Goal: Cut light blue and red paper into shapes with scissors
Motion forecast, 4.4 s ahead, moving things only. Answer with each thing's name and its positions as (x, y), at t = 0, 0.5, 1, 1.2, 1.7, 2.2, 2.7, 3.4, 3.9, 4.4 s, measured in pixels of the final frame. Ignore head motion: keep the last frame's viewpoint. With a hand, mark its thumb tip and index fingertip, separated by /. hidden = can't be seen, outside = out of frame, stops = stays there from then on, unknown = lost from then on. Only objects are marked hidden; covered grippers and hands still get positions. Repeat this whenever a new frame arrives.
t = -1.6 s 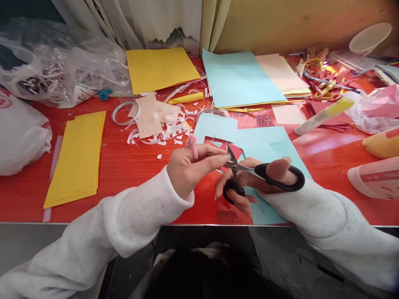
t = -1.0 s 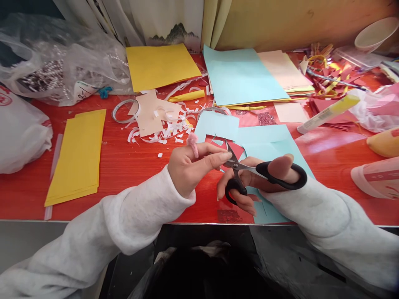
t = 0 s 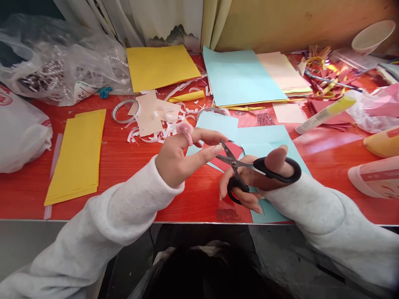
black-handled scissors: (243, 166) (243, 163) (245, 154) (296, 125) (336, 153) (380, 181) (290, 175) (232, 139) (228, 142) (226, 147)
L-shaped light blue paper: (216, 123) (216, 123) (216, 123) (216, 123) (216, 123) (214, 125) (216, 88) (205, 83) (206, 83) hidden
left hand: (222, 148)/(228, 142) (206, 129)/(212, 122) (188, 118)/(196, 116) (179, 110)/(186, 108) (180, 110)/(183, 107) (204, 130)/(190, 124) (196, 108)/(195, 108) (202, 104)/(200, 105) (194, 101)/(198, 100) unknown
right hand: (279, 146)/(227, 201) (283, 147)/(227, 193) (237, 163)/(225, 165) (257, 156)/(255, 128) (291, 182)/(295, 143) (365, 215)/(309, 170) (269, 186)/(258, 172) (215, 143)/(215, 149) (208, 148)/(218, 156) (207, 151)/(220, 158)

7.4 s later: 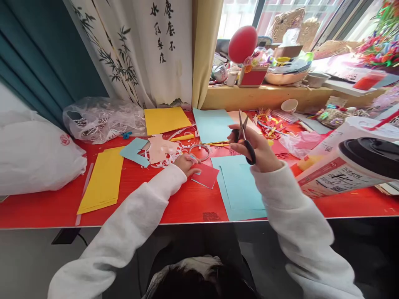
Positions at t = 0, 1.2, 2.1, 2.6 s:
black-handled scissors: (243, 139) (278, 188) (275, 184) (275, 184)
red paper square: (206, 174) (213, 178) (209, 151) (209, 145)
small light blue paper square: hidden hidden (206, 159) (215, 153)
left hand: (201, 172)/(201, 164) (204, 181)/(206, 170) (200, 169)/(205, 167) (196, 163)/(197, 161)
right hand: (230, 146)/(229, 127) (280, 191)/(283, 185) (204, 169)/(197, 155) (213, 153)/(205, 155)

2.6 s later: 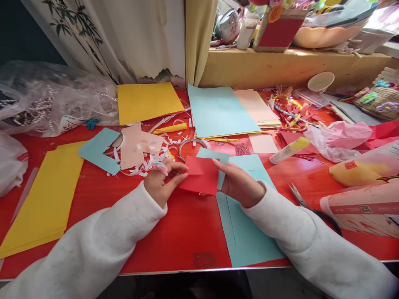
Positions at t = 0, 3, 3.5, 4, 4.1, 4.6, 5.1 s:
red paper square: (201, 175) (188, 176) stops
small light blue paper square: (215, 159) (296, 144) stops
glue tube with yellow cap: (290, 149) (290, 149) (302, 135) (292, 156) (281, 158) (275, 158) (320, 169)
left hand: (185, 173)/(186, 170) (178, 163)/(177, 167) (180, 165)/(177, 168) stops
right hand: (211, 161)/(198, 162) (303, 130)/(321, 88) (293, 142)/(298, 132) (301, 155)/(391, 139) (302, 159)/(372, 126) (282, 163)/(280, 157) (311, 167)/(328, 165)

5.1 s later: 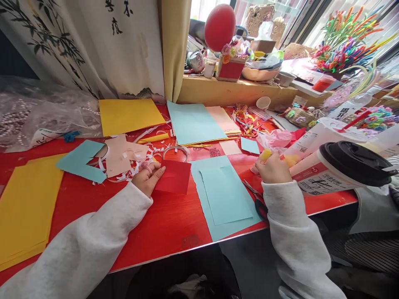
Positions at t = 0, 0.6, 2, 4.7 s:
small light blue paper square: (250, 145) (250, 145) (244, 143) (230, 148)
glue tube with yellow cap: (262, 160) (272, 160) stops
tall drink cup with black lid: (330, 172) (320, 172) (295, 187) (295, 187)
right hand: (260, 161)/(270, 159) (276, 186)/(327, 186) (242, 147)/(236, 141) unknown

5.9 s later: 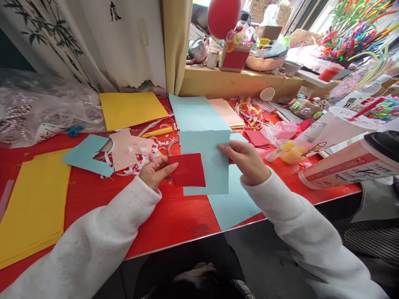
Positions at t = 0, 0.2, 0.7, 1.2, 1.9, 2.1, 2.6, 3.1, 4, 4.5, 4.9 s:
red paper square: (187, 169) (181, 165) (177, 158) (178, 154) (178, 157) (178, 156) (181, 161) (179, 159) (182, 162) (180, 160) (170, 148)
medium light blue paper sheet: (208, 158) (191, 146) (181, 136) (188, 132) (191, 137) (190, 137) (194, 142) (192, 139) (194, 143) (194, 142) (177, 130)
left hand: (179, 163)/(170, 168) (175, 160)/(164, 164) (171, 156)/(156, 144) (174, 158)/(163, 151) (171, 158)/(166, 163) (172, 158)/(167, 163) (173, 161)/(171, 164) (173, 160)/(169, 164) (175, 162)/(172, 165) (174, 160)/(170, 165) (165, 152)/(158, 158)
right hand: (219, 145)/(219, 153) (205, 132)/(200, 136) (192, 151)/(188, 145) (191, 156)/(190, 143) (197, 147)/(210, 138) (194, 152)/(214, 144) (203, 143)/(206, 148) (194, 150)/(199, 150) (202, 147)/(200, 151) (239, 124)/(236, 131) (200, 161)/(201, 148)

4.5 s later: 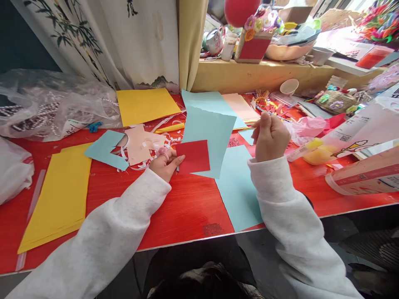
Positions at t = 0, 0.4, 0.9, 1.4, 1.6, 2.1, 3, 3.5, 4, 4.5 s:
red paper square: (193, 156) (183, 143) (191, 150) (190, 150) (190, 150) (191, 150) (190, 149) (190, 149) (188, 151) (184, 150)
medium light blue paper sheet: (208, 138) (190, 125) (181, 123) (191, 131) (190, 130) (191, 128) (190, 126) (189, 126) (188, 128) (182, 125)
left hand: (187, 156)/(182, 160) (178, 148)/(171, 154) (183, 152)/(176, 163) (181, 152)/(176, 166) (182, 152)/(176, 165) (186, 156)/(179, 164) (187, 155)/(178, 164) (185, 155)/(179, 163) (190, 156)/(187, 155) (187, 155)/(186, 160)
right hand: (259, 117)/(255, 126) (214, 158)/(215, 144) (204, 144)/(211, 154) (198, 155)/(198, 156) (198, 154)/(200, 156) (199, 155)/(199, 155) (199, 151)/(199, 155) (203, 148)/(205, 155) (203, 151)/(209, 161) unknown

